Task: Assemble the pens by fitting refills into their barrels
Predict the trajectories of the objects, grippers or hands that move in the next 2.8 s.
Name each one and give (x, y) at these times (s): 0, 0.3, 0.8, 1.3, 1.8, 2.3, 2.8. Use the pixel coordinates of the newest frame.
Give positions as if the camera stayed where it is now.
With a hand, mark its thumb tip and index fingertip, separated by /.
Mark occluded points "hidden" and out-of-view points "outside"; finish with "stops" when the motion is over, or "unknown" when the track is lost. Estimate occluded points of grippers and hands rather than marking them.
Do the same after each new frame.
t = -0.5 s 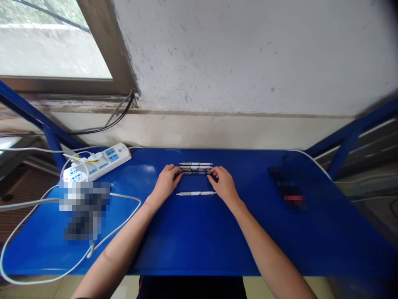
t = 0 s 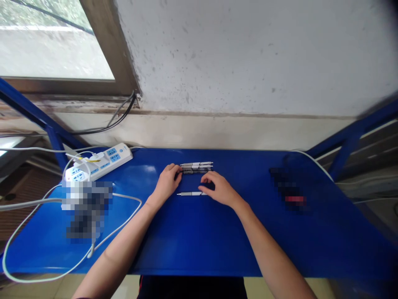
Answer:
white retractable pen: (197, 194) (197, 185) stops
left hand: (180, 173)/(183, 172) (193, 182)/(194, 182) (192, 181)/(194, 181) (154, 193)/(154, 184) (101, 206)/(85, 198) (105, 200)/(89, 193) (113, 194)/(87, 183)

